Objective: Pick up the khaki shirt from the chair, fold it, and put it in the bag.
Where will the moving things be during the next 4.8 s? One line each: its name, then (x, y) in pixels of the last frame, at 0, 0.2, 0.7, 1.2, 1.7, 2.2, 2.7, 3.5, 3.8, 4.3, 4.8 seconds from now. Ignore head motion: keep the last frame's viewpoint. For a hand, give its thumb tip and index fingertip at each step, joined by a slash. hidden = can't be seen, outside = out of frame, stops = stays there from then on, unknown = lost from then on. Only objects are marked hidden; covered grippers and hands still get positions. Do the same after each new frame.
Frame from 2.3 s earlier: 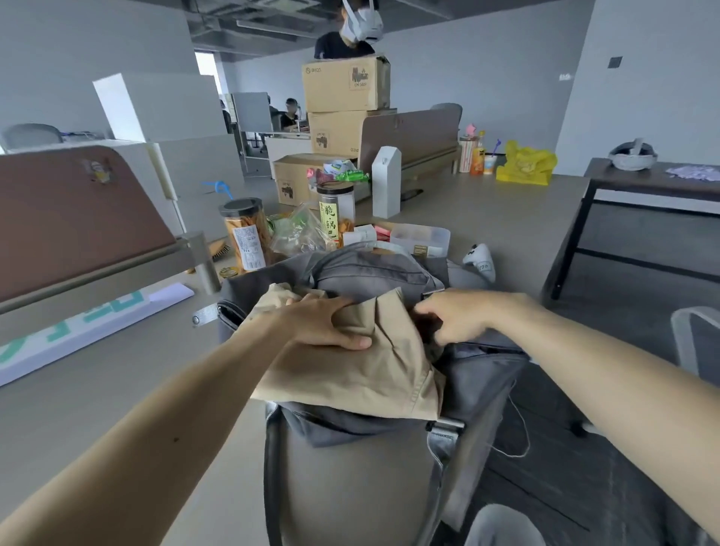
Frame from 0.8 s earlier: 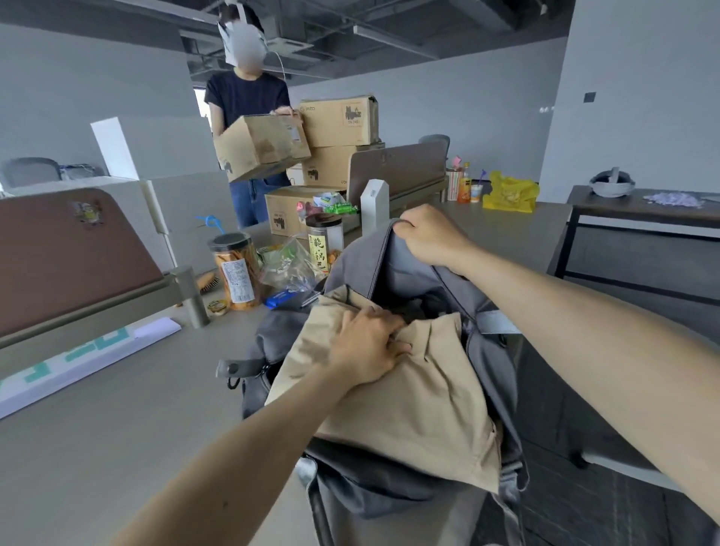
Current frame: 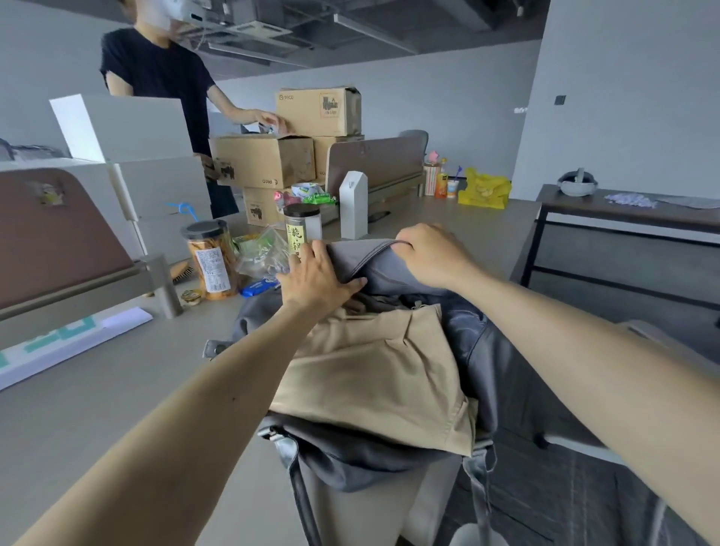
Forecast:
khaki shirt: (377, 374) (377, 374) (377, 374) (377, 374) (377, 374) (343, 379) (345, 330) (336, 334) (331, 336) (342, 359) (342, 359)
gray duffel bag: (371, 360) (369, 365) (357, 361) (363, 361) (354, 359) (356, 362) (352, 341) (328, 333) (336, 352) (353, 387) (353, 387)
left hand: (364, 281)/(320, 255) (328, 275)/(319, 247) (283, 269)/(294, 256) (335, 286)/(333, 256) (296, 256)/(323, 238) (303, 265)/(332, 231) (300, 234)/(332, 208) (239, 241)/(278, 215) (264, 307)/(311, 286) (339, 322)/(372, 290) (641, 318)/(647, 258)
right hand: (398, 241)/(413, 261) (403, 255)/(415, 274) (423, 230)/(429, 247) (413, 233)/(423, 255) (407, 257)/(392, 239) (318, 370)/(351, 340) (323, 301)/(342, 276) (297, 358)/(312, 316) (290, 356)/(310, 315) (387, 383)/(387, 347) outside

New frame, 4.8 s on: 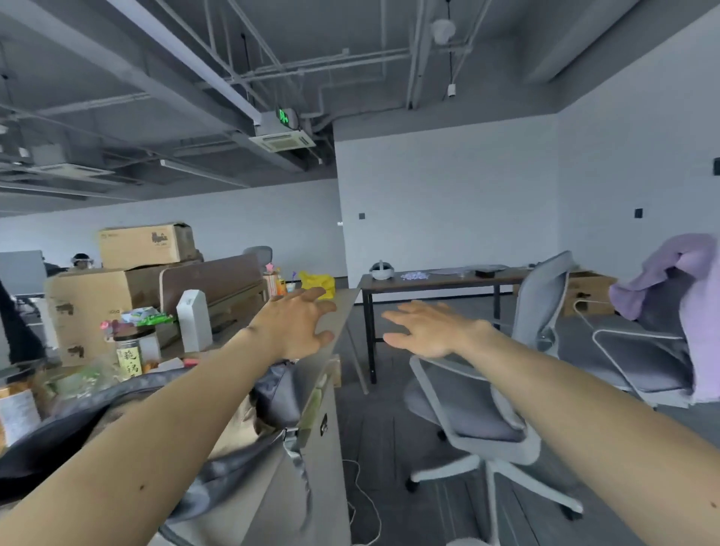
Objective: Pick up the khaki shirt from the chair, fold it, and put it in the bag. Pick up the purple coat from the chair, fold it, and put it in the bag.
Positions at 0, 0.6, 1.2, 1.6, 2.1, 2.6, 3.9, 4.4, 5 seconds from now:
purple zip-up coat: (689, 293) (689, 293) (689, 293) (689, 293) (689, 293) (689, 293) (689, 268) (693, 232) (714, 166)
left hand: (333, 333)/(336, 305) (445, 253)/(448, 236) (609, 94)/(612, 89) (644, 105)/(647, 100) (644, 176)/(637, 182) (668, 219)/(662, 225) (679, 233)/(677, 229) (677, 186)/(673, 189) (702, 105)/(699, 108)
right hand: (386, 333)/(384, 310) (500, 249)/(498, 230) (666, 92)/(660, 85) outside/(719, 91) (710, 175)/(711, 168) outside (697, 225)/(700, 231) (684, 187)/(671, 189) (699, 114)/(685, 108)

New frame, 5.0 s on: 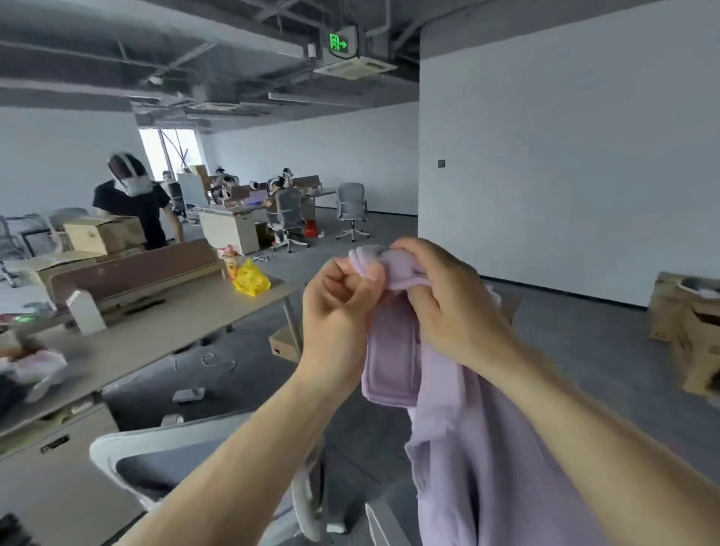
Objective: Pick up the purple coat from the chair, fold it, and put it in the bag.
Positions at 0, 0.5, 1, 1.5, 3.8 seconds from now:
purple zip-up coat: (472, 428) (53, 448) outside outside outside
left hand: (376, 272)/(381, 272) outside outside outside outside
right hand: (412, 281)/(391, 249) outside outside outside outside

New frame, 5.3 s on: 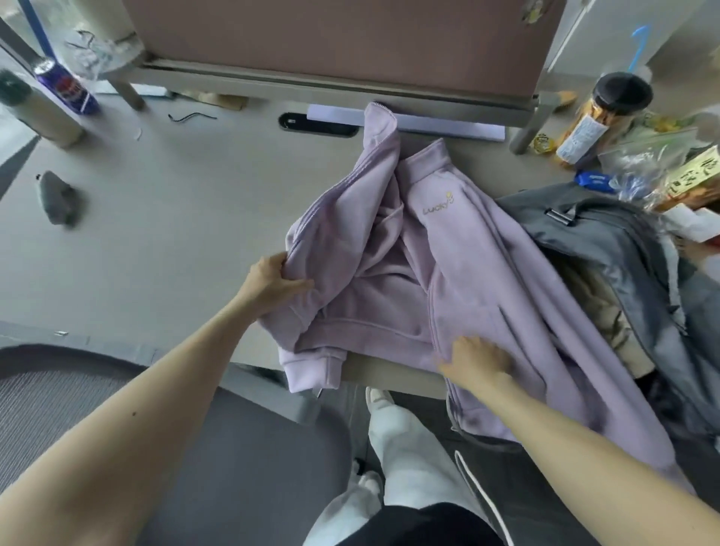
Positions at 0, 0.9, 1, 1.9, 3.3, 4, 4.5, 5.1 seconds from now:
purple zip-up coat: (433, 287) (447, 282) (448, 281) (444, 274) (392, 254) (385, 253) (392, 270) (376, 293)
left hand: (313, 284)/(293, 282) (415, 294)/(421, 276) (415, 290)/(422, 274) (420, 275)/(419, 263) (319, 253)/(306, 305) (318, 255)/(325, 249) (355, 261)/(358, 269) (344, 266)/(340, 276)
right hand: (442, 359)/(460, 351) (470, 281)/(477, 302) (462, 282)/(470, 301) (460, 265)/(459, 292) (339, 283)/(322, 296) (324, 279)/(331, 275) (362, 277)/(369, 266) (358, 284)/(360, 276)

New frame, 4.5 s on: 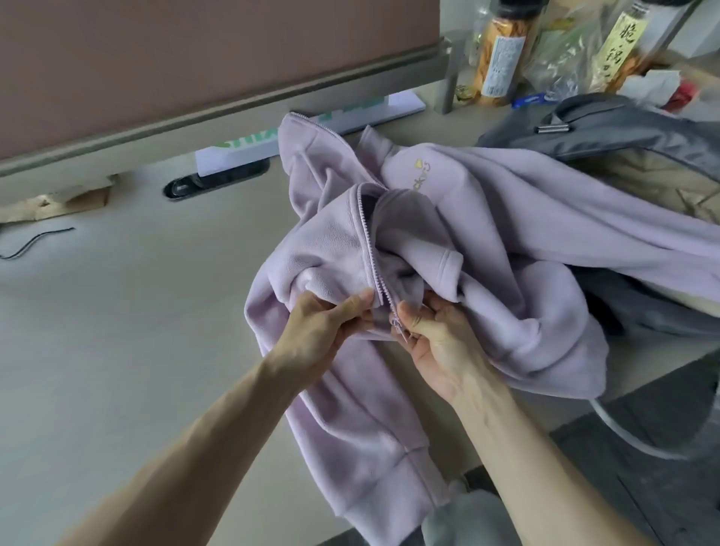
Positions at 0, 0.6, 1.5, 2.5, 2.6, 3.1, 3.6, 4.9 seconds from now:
purple zip-up coat: (428, 276) (424, 321) (423, 325) (419, 325) (420, 326) (423, 319) (417, 385) (421, 464)
left hand: (371, 293)/(379, 302) (357, 311)/(359, 327) (367, 319)/(366, 320) (368, 319)/(365, 328) (368, 319)/(365, 328) (374, 324)/(373, 342) (361, 384)/(364, 399) (345, 470)/(360, 463)
right hand: (392, 309)/(393, 289) (388, 324)/(388, 310) (382, 321)/(383, 306) (384, 317)/(388, 299) (383, 317)/(387, 301) (389, 316)/(394, 304) (375, 386)/(376, 378) (377, 463)/(371, 484)

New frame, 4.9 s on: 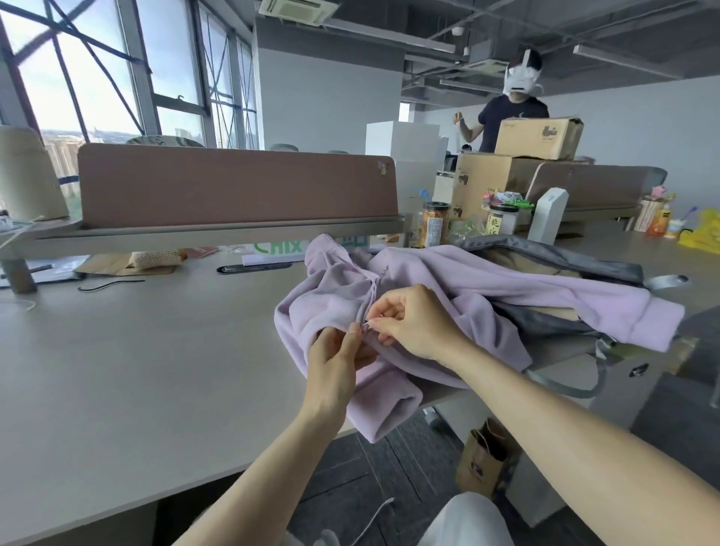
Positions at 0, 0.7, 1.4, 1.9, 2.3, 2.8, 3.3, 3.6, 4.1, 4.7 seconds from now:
left hand: (356, 321)/(361, 342) (336, 320)/(338, 342) (340, 324)/(351, 350) (345, 309)/(322, 320) (322, 277)/(319, 289) (326, 297)/(329, 295) (321, 302)/(328, 300) (335, 301)/(332, 310) (332, 335)/(344, 323) (350, 319)/(346, 351)
right hand: (375, 317)/(371, 321) (355, 313)/(356, 316) (360, 314)/(360, 316) (351, 300)/(308, 280) (329, 282)/(350, 280) (334, 279)/(341, 285) (332, 275)/(348, 292) (335, 272)/(350, 278) (346, 305)/(363, 326) (365, 314)/(376, 332)

